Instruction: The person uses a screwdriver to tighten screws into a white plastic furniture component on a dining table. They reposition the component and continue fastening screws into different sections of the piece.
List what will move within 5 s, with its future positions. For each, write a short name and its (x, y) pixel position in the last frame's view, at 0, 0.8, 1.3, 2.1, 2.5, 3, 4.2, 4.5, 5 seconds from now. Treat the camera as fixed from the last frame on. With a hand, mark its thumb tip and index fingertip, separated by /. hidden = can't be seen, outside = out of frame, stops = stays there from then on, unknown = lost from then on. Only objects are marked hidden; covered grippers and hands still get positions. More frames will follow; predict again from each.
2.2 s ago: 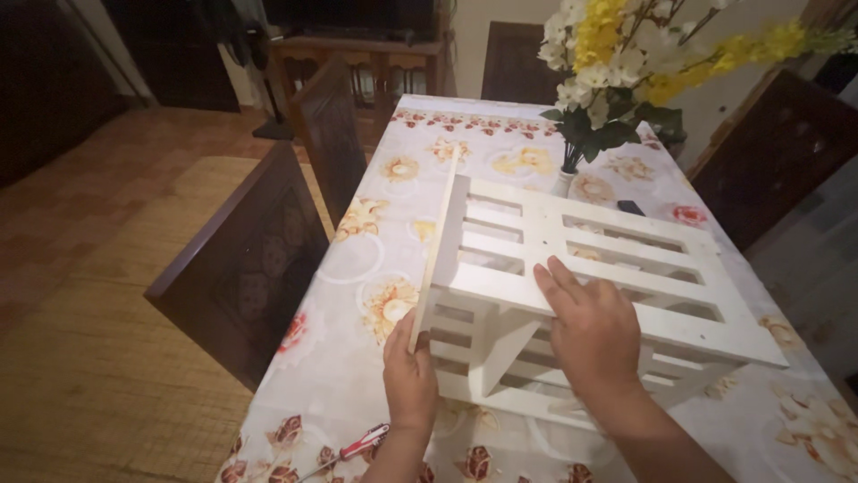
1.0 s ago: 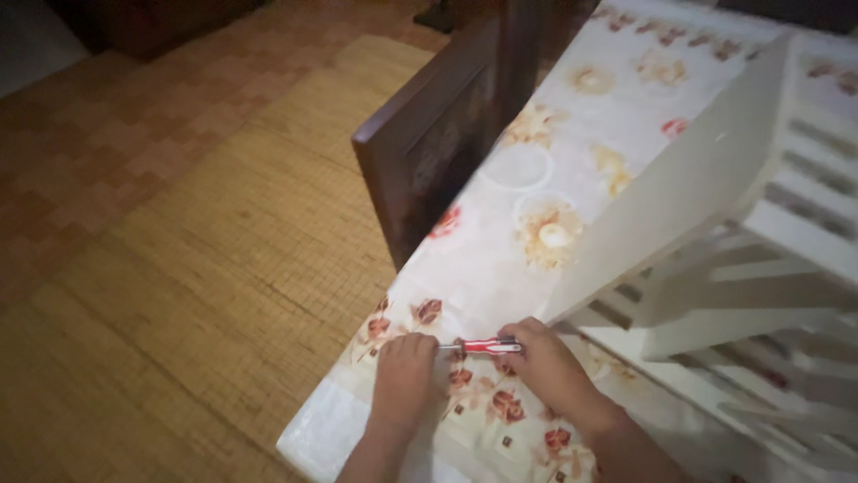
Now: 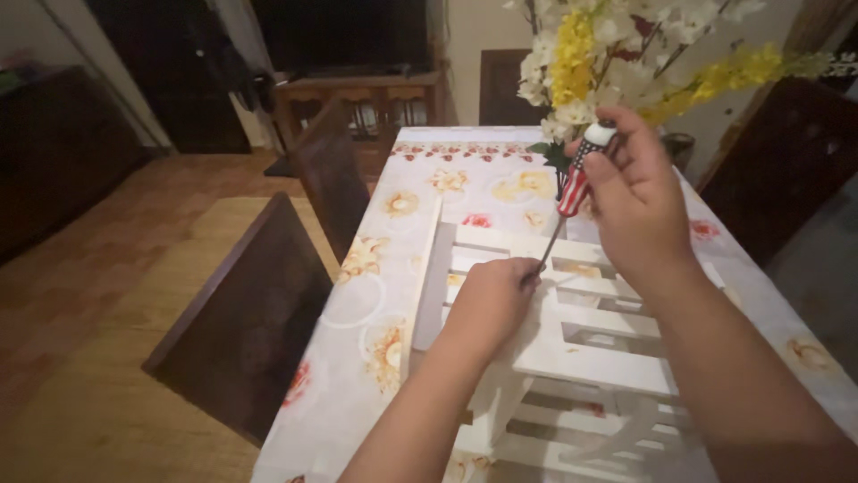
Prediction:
stars-and-stripes screwdriver: (572, 195) (564, 209) (567, 214) (571, 175) (560, 220) (564, 208) (563, 218) stops
left hand: (538, 278)/(542, 266) (544, 277)/(541, 275) (543, 284)/(541, 284) (528, 285)/(533, 286) stops
right hand: (591, 156)/(597, 111) (580, 178)/(579, 137) (580, 139)/(582, 136) (540, 146)/(577, 145) (559, 121)/(564, 153) (554, 169)/(591, 172) (556, 193)/(558, 181) (575, 207)/(553, 198) (560, 209)/(554, 170)

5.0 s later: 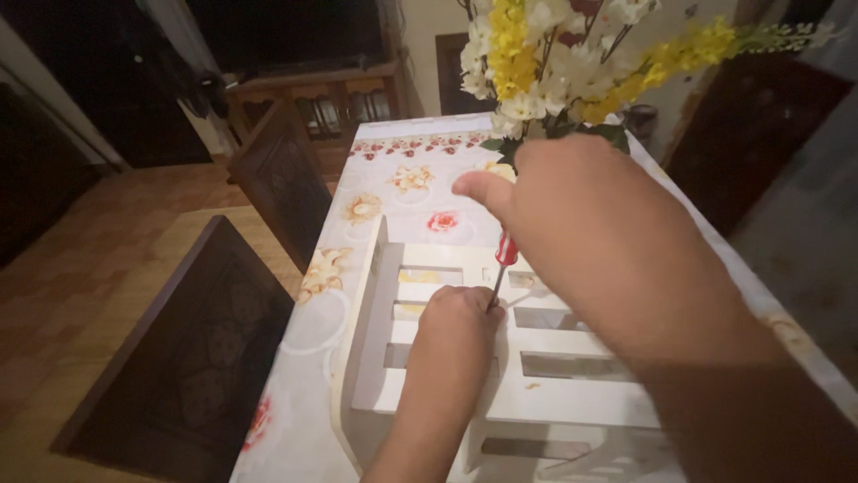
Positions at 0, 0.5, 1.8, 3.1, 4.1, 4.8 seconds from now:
stars-and-stripes screwdriver: (507, 246) (505, 255) (510, 250) (498, 251) (479, 237) (492, 238)
left hand: (499, 312)/(491, 312) (499, 312)/(491, 311) (499, 308)/(492, 302) (496, 307)/(487, 306) (489, 310)/(484, 302) (501, 314)/(498, 291)
right hand: (503, 233)/(495, 188) (489, 236)/(472, 191) (554, 208)/(490, 191) (507, 213)/(472, 202) (493, 231)/(466, 186) (451, 237)/(488, 187)

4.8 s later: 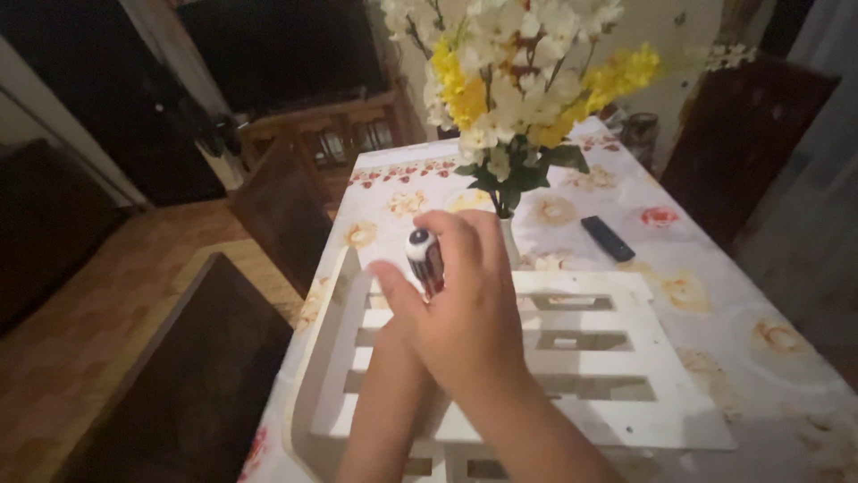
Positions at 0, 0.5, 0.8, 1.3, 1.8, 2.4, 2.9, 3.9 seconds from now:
stars-and-stripes screwdriver: (428, 266) (439, 251) (450, 242) (434, 244) (439, 273) (442, 277) (450, 278) (446, 270)
left hand: (460, 333)/(459, 311) (457, 330)/(450, 337) (461, 329)/(451, 334) (462, 328)/(450, 333) (464, 327)/(453, 331) (462, 325)/(456, 327) (462, 326)/(454, 331) (460, 333)/(459, 324)
right hand: (391, 266)/(421, 220) (417, 252)/(415, 223) (426, 241)/(457, 217) (387, 245)/(430, 194) (452, 247)/(422, 227) (461, 264)/(434, 250) (463, 255)/(447, 240) (430, 232)/(482, 232)

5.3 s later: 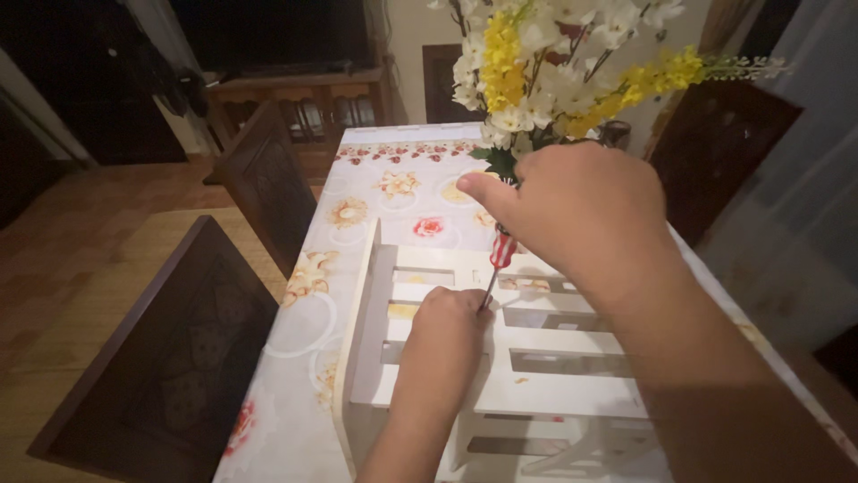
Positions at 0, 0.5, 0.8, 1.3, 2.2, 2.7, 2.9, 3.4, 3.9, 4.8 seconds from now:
stars-and-stripes screwdriver: (501, 250) (512, 250) (500, 250) (498, 257) (494, 259) (482, 256) (478, 236) (473, 250) (479, 235) (476, 256)
right hand: (476, 195)/(536, 207) (509, 219)/(532, 206) (480, 201)/(539, 228) (496, 228)/(528, 233) (461, 222)/(517, 212) (480, 255)/(463, 215) (446, 239)/(491, 221) (462, 246)/(454, 199) (460, 251)/(478, 178) (475, 250)/(455, 202)

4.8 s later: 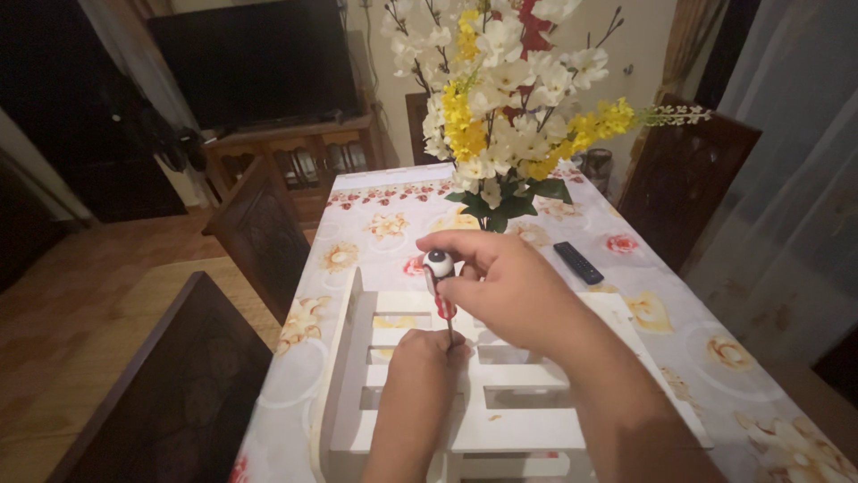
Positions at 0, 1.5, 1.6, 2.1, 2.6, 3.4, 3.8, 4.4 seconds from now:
stars-and-stripes screwdriver: (445, 298) (453, 302) (456, 300) (460, 303) (460, 306) (458, 286) (447, 290) (451, 289)
right hand: (442, 292)/(423, 249) (448, 291)/(420, 243) (457, 289)/(435, 250) (435, 296)/(473, 261) (433, 270)/(495, 273) (432, 251)/(476, 233) (438, 279)/(437, 243) (446, 278)/(433, 244)

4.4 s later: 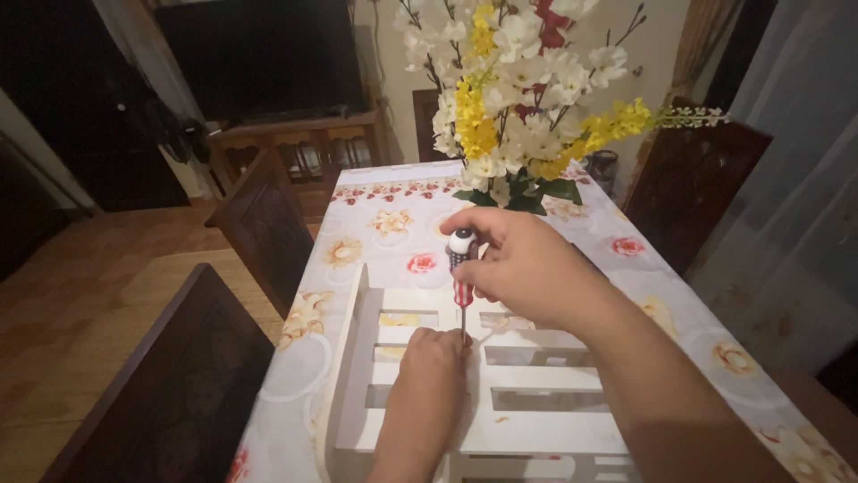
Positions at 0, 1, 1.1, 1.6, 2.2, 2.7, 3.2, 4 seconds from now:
stars-and-stripes screwdriver: (463, 287) (462, 291) (462, 289) (459, 290) (459, 298) (456, 290) (493, 284) (673, 358)
left hand: (461, 353)/(464, 346) (461, 353)/(465, 345) (461, 353)/(465, 346) (464, 351)/(465, 344) (467, 351)/(466, 346) (462, 351)/(464, 345) (481, 356)/(482, 345) (649, 434)/(638, 425)
right hand: (458, 276)/(445, 241) (433, 277)/(472, 248) (435, 280)/(465, 233) (435, 292)/(471, 261) (454, 291)/(452, 257) (453, 304)/(440, 245) (486, 274)/(500, 228) (684, 341)/(674, 292)

